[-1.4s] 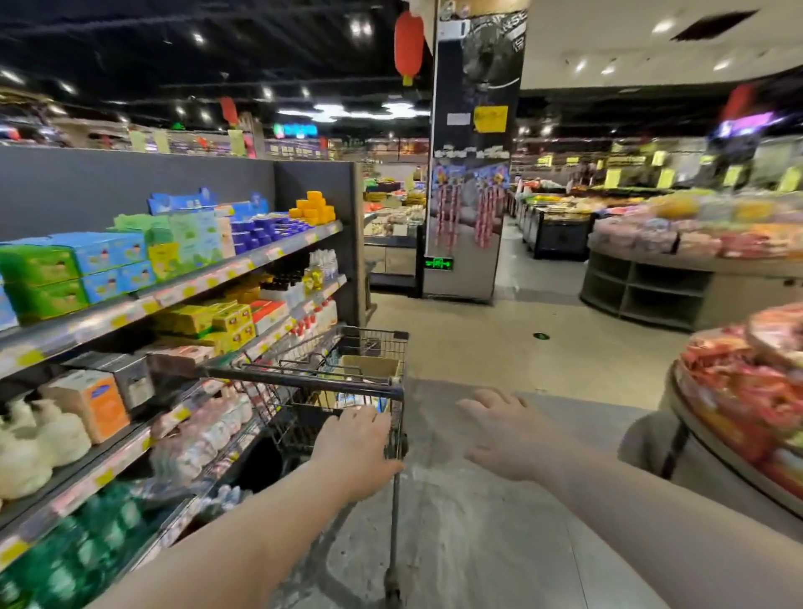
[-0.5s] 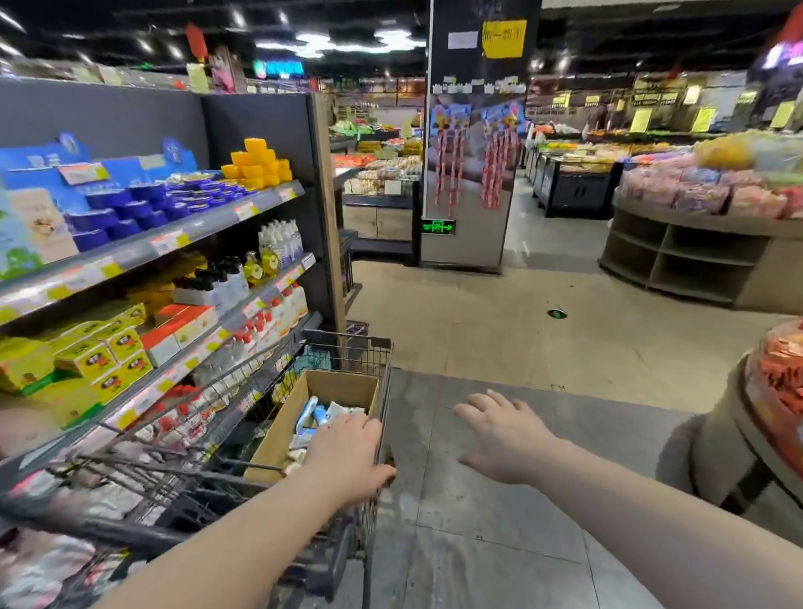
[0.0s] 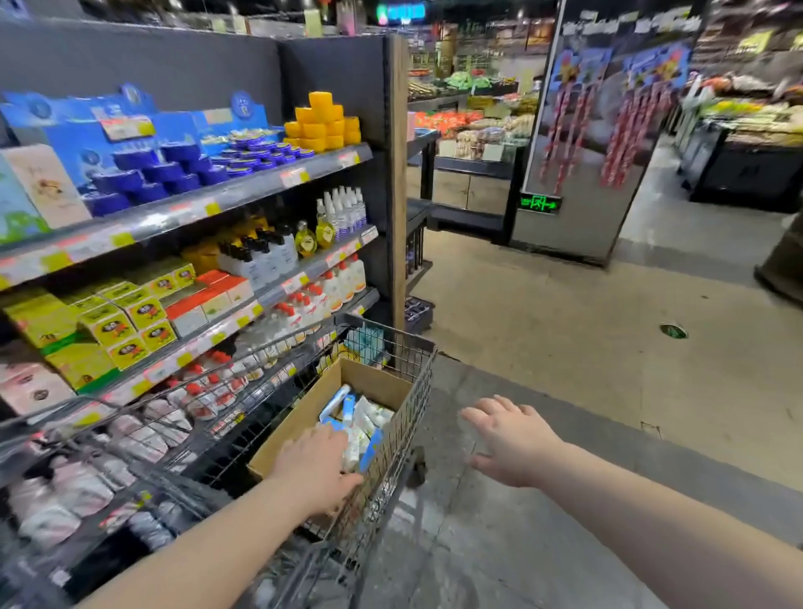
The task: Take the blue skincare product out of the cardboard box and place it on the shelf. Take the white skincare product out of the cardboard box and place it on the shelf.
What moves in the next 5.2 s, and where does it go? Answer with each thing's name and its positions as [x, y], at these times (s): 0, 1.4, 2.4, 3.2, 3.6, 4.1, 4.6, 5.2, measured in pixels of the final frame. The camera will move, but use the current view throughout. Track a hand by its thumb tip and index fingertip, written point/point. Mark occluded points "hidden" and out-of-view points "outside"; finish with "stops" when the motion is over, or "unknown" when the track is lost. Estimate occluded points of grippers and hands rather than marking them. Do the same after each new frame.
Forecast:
blue skincare tube with white cap: [369, 452] [369, 452] [369, 452] [355, 431] [330, 438] [297, 385] [240, 365] outside
blue skincare tube with white cap: [348, 409] [348, 409] [348, 409] [349, 401] [345, 385] [314, 338] [247, 315] [44, 471]
left hand: [367, 472]/[352, 435] [353, 421]/[340, 425] [371, 445]/[367, 440] [358, 428]/[353, 432] [327, 432]/[323, 429] [289, 377]/[290, 378] [227, 354]/[235, 356] outside
right hand: [464, 451]/[457, 405] [365, 385]/[356, 383] [350, 409]/[342, 406] [345, 405]/[349, 402] [348, 390]/[347, 383] [308, 344]/[307, 335] [243, 321]/[237, 315] [23, 505]/outside

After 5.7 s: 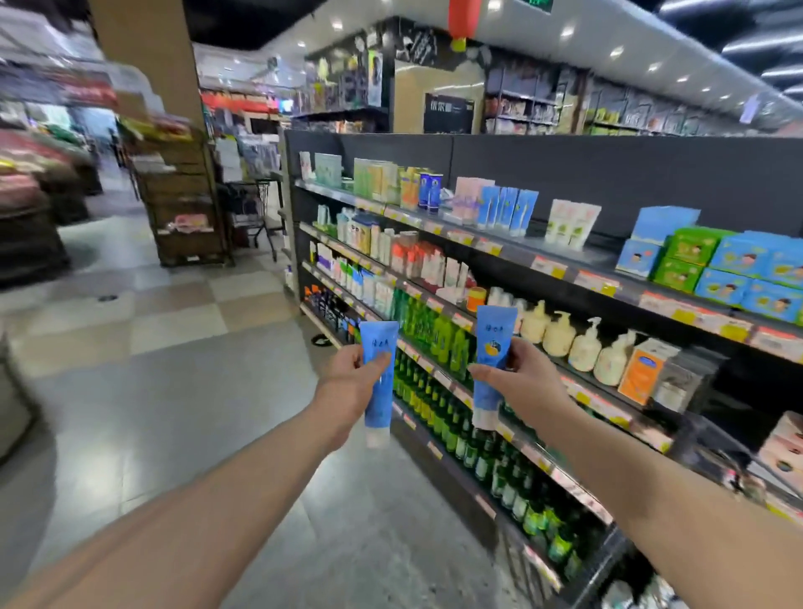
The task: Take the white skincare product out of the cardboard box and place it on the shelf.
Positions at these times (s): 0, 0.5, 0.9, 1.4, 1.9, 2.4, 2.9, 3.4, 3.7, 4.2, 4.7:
blue skincare tube with white cap: [379, 380] [371, 288] [401, 261] [433, 231] [452, 221] [468, 207] [477, 206] [479, 207] [485, 205] [490, 186] [493, 188]
blue skincare tube with white cap: [491, 364] [438, 280] [448, 254] [472, 224] [488, 201] [500, 197] [499, 203] [495, 202] [482, 192] stops
left hand: [385, 356]/[381, 366] [378, 269]/[378, 277] [407, 247]/[406, 254] [440, 222]/[441, 225] [460, 213]/[459, 213] [473, 198]/[477, 198] [483, 196]/[484, 197] [484, 197]/[487, 199] [490, 197]/[492, 197] [492, 179]/[496, 177] [486, 200]/[492, 179]
right hand: [467, 361]/[478, 345] [424, 276]/[432, 265] [439, 246]/[443, 243] [469, 225]/[479, 216] [496, 207]/[504, 202] [504, 201]/[513, 193] [502, 208]/[511, 201] [506, 208]/[516, 201] [513, 187]/[519, 181] [490, 170]/[498, 174] [494, 173]/[498, 176]

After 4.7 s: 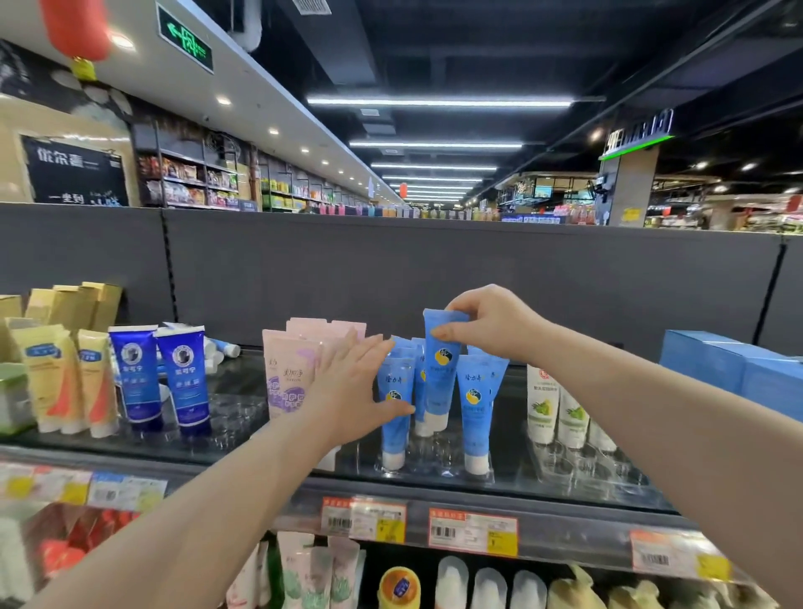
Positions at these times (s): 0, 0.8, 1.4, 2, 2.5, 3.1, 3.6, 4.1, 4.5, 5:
blue skincare tube with white cap: [440, 368] [427, 406] [426, 414] stops
blue skincare tube with white cap: [478, 351] [478, 351] [478, 351] [478, 351] [478, 351] [478, 351] [478, 351] [478, 351] [473, 357] [462, 381]
left hand: [410, 395]/[392, 330] [410, 395]/[397, 338] [412, 386]/[401, 339] [429, 375]/[429, 351] [428, 375]/[427, 350] [427, 378]/[427, 349] [435, 372]/[436, 344] [442, 360]/[433, 338] [440, 361]/[429, 353] [428, 367]/[427, 351]
right hand: [431, 327]/[439, 332] [414, 368]/[428, 372] [420, 377]/[429, 379] [479, 358]/[471, 349] [484, 371]/[488, 365] [490, 371]/[473, 364] [481, 372]/[474, 363] [486, 330]/[481, 333] [477, 346]/[474, 348] [463, 333]/[460, 333]

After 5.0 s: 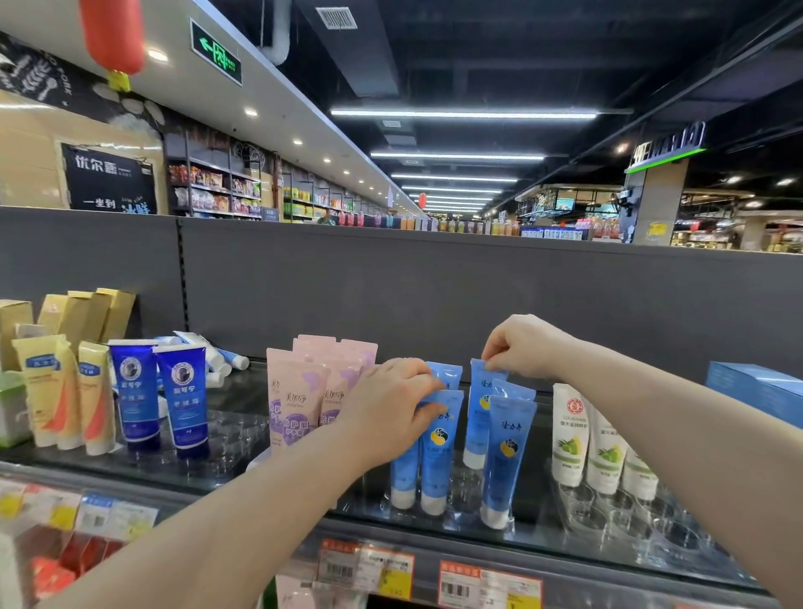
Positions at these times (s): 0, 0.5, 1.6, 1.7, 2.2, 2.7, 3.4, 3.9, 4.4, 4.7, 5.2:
blue skincare tube with white cap: [504, 461] [504, 461] [504, 461] [504, 461] [504, 461] [504, 461] [504, 459] [506, 425] [496, 426] [470, 428] [461, 415]
blue skincare tube with white cap: [513, 392] [513, 392] [513, 392] [503, 392] [504, 390] [498, 396] [498, 432] stops
right hand: [483, 359]/[480, 358] [469, 357]/[465, 356] [491, 370]/[499, 371] [505, 389]/[509, 386] [512, 375]/[510, 377] [510, 372]/[506, 376] [496, 403]/[511, 409] [512, 391]/[517, 391] [499, 391]/[502, 389] [472, 392]/[482, 390] [462, 387]/[471, 391]

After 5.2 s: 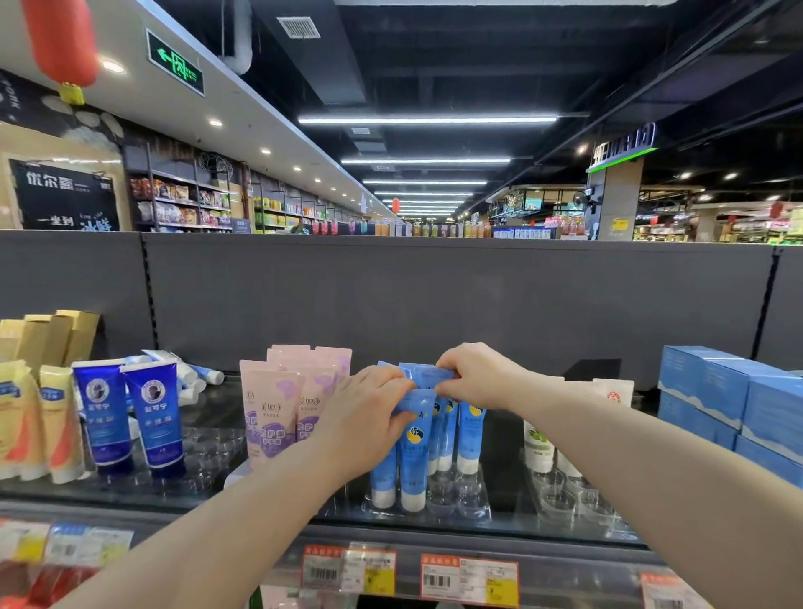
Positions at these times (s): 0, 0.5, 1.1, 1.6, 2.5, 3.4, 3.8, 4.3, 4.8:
blue skincare tube with white cap: [434, 412] [427, 393] [422, 381] hidden hidden hidden hidden hidden hidden
left hand: [417, 401]/[415, 378] [414, 403]/[412, 384] [411, 401]/[413, 365] [506, 470]/[496, 422] unknown
right hand: [435, 386]/[443, 388] [443, 391]/[440, 399] [431, 370]/[424, 357] [554, 461]/[548, 404] unknown

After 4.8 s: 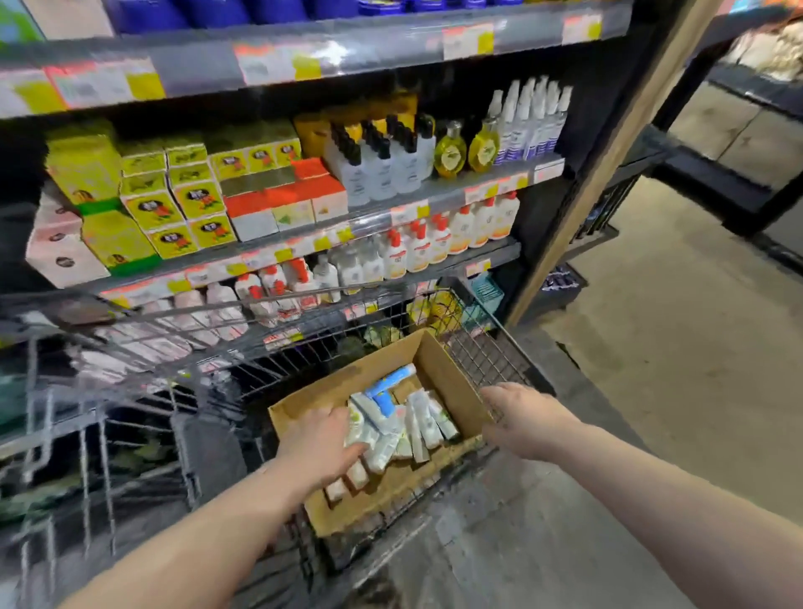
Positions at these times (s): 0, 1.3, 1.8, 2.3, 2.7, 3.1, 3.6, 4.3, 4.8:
blue skincare tube with white cap: [390, 380] [390, 380] [390, 392] [393, 368] [381, 338] [346, 324] [138, 464] hidden hidden
white skincare tube: [370, 412] [370, 412] [368, 408] [342, 420] [324, 391] [293, 393] outside hidden hidden
left hand: [370, 441]/[347, 421] [381, 405]/[366, 414] [378, 407]/[360, 419] [346, 412]/[338, 409] [331, 383]/[318, 383] [299, 381]/[282, 384] outside unknown
right hand: [484, 428]/[481, 397] [400, 383]/[394, 374] [401, 395]/[400, 383] [400, 382]/[400, 370] [385, 360]/[390, 344] [356, 351]/[359, 331] [165, 533]/[182, 468] unknown

